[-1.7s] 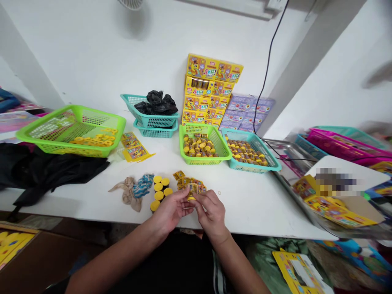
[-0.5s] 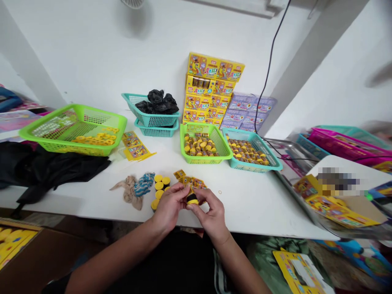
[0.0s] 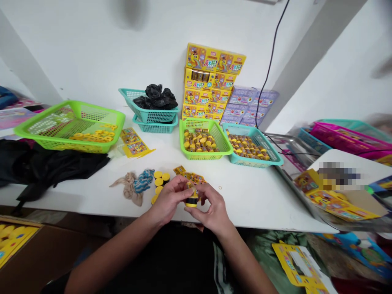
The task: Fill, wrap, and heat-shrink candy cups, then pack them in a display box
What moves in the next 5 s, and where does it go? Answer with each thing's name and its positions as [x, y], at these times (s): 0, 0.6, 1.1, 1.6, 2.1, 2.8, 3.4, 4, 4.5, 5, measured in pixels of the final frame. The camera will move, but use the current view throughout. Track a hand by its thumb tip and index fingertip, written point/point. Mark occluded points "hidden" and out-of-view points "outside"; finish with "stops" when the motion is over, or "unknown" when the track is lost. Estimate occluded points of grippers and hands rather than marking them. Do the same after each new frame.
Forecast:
yellow-lidded candy cup with printed sleeve: [191, 199] [190, 204] [193, 194] [193, 192] [190, 194] [194, 195] [194, 194] [216, 147] stops
left hand: [195, 189]/[191, 185] [196, 194]/[190, 190] [193, 184]/[194, 185] [191, 184]/[194, 187] [191, 185]/[191, 191] [195, 187]/[196, 193] [193, 184]/[195, 184] [149, 174]/[152, 181] [141, 177]/[140, 181] [138, 177]/[137, 181]
right hand: [188, 207]/[192, 190] [186, 208]/[192, 199] [190, 201]/[195, 186] [193, 200]/[194, 189] [195, 198]/[188, 192] [198, 196]/[193, 190] [190, 200]/[189, 190] [207, 143]/[211, 144] [208, 172]/[210, 177] [206, 174]/[207, 179]

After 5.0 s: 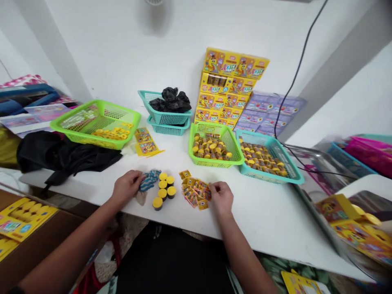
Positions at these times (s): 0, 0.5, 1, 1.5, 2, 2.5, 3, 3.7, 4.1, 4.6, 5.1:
dark candy cup with yellow lid: [171, 193] [171, 193] [171, 193] [171, 193] [171, 193] [171, 193] [171, 193] [173, 193] [180, 194] [183, 193] [193, 194]
yellow printed shrink sleeve: hidden hidden [205, 188] [199, 184] [175, 173] [152, 189] [150, 188] [161, 197] [169, 197] [172, 207] [187, 206]
left hand: [144, 176]/[143, 179] [142, 173]/[137, 171] [205, 188]/[204, 184] [197, 178]/[191, 184] [179, 173]/[172, 177] [154, 195]/[144, 194] [151, 188]/[145, 189] [168, 200]/[163, 198] [176, 205]/[175, 199] [178, 200]/[177, 198] [191, 200]/[194, 195]
right hand: [212, 182]/[212, 188] [208, 193]/[211, 194] [208, 189]/[209, 193] [207, 184]/[205, 185] [208, 188]/[210, 184] [153, 197]/[153, 188] [171, 191]/[176, 189] [171, 194]/[177, 186] [177, 193]/[184, 186] [178, 193]/[187, 188] [192, 190]/[197, 193]

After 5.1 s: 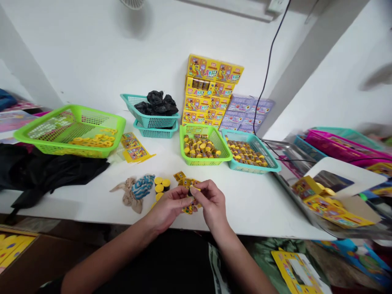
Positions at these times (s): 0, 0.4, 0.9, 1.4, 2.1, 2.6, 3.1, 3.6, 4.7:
dark candy cup with yellow lid: [193, 192] [196, 199] [196, 200] [199, 202] [201, 195] [200, 195] [201, 192] [198, 196] [198, 200]
yellow printed shrink sleeve: [189, 205] [192, 210] [190, 207] [194, 206] [201, 191] [200, 191] [201, 189] [198, 192] [199, 196]
left hand: [193, 198]/[194, 194] [197, 201]/[196, 200] [195, 195]/[195, 195] [198, 192]/[202, 196] [200, 187]/[202, 186] [199, 187]/[200, 190] [199, 187]/[202, 188] [198, 186]/[202, 189] [197, 191]/[199, 193]
right hand: [192, 189]/[196, 191] [197, 199]/[199, 200] [195, 202]/[196, 199] [197, 203]/[198, 196] [201, 202]/[203, 187] [204, 200]/[200, 189] [204, 200]/[204, 189] [202, 201]/[200, 190] [203, 202]/[199, 196]

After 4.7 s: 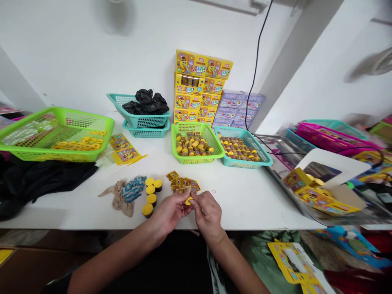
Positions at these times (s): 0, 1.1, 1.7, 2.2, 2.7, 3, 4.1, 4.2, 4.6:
dark candy cup with yellow lid: [190, 199] [208, 147] hidden hidden hidden hidden hidden hidden hidden
dark candy cup with yellow lid: [147, 211] [147, 211] [147, 211] [147, 211] [147, 211] [147, 211] [147, 214] [152, 214] [161, 202]
yellow printed shrink sleeve: [190, 195] [207, 146] hidden hidden hidden hidden hidden hidden hidden
yellow printed shrink sleeve: hidden hidden hidden hidden [195, 188] [191, 186] [132, 198] [134, 199] [152, 209]
left hand: [189, 190]/[191, 192] [155, 182]/[157, 190] [133, 179]/[128, 179] [137, 176]/[134, 172] [189, 203]/[188, 208] [186, 188]/[187, 187] [134, 200]/[127, 203] [135, 203]/[129, 203] [157, 211]/[153, 210]
right hand: [194, 201]/[190, 195] [208, 146]/[210, 144] [196, 182]/[199, 187] [192, 183]/[196, 182] [197, 190]/[199, 189] [190, 188]/[196, 187] [147, 221]/[146, 214] [151, 217]/[149, 211] [162, 203]/[166, 194]

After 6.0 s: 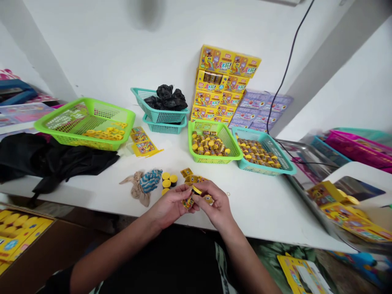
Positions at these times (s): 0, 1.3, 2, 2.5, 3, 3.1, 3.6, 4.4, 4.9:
dark candy cup with yellow lid: [195, 194] [204, 189] [202, 191] [203, 191] [204, 190] [204, 190] [204, 192] [195, 185] [199, 131]
yellow printed shrink sleeve: [189, 202] [203, 186] [202, 187] [203, 187] [204, 187] [204, 187] [204, 189] [195, 185] [199, 131]
left hand: [192, 191]/[193, 193] [202, 179]/[204, 179] [199, 182]/[204, 185] [202, 182]/[205, 185] [202, 184]/[205, 188] [201, 182]/[206, 188] [202, 184]/[203, 189] [192, 180]/[198, 184] [169, 172]/[172, 181]
right hand: [195, 196]/[194, 188] [204, 197]/[205, 184] [204, 196]/[202, 186] [204, 195]/[205, 183] [205, 196]/[206, 185] [206, 195]/[207, 184] [205, 196]/[202, 189] [194, 188]/[194, 178] [197, 131]/[199, 131]

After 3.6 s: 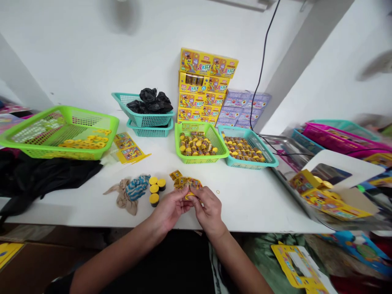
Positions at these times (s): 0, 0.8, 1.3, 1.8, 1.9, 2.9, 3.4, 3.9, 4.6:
dark candy cup with yellow lid: [190, 194] [183, 187] [186, 133] hidden hidden hidden hidden hidden hidden
yellow printed shrink sleeve: [191, 190] [183, 187] [186, 133] hidden hidden hidden hidden hidden hidden
yellow printed shrink sleeve: hidden hidden hidden hidden hidden [196, 195] [196, 195] [195, 190] [182, 200]
left hand: [189, 185]/[191, 191] [179, 182]/[185, 186] [154, 177]/[158, 185] [178, 209]/[175, 210] [183, 213]/[182, 209] [192, 200]/[190, 202] [196, 194]/[196, 197] [195, 196]/[193, 193] [184, 197]/[183, 196]
right hand: [193, 197]/[189, 190] [182, 191]/[181, 181] [183, 133]/[186, 133] [182, 175]/[185, 177] [184, 184]/[187, 185] [202, 195]/[205, 197] [197, 197]/[199, 196] [197, 193]/[200, 195] [182, 201]/[186, 206]

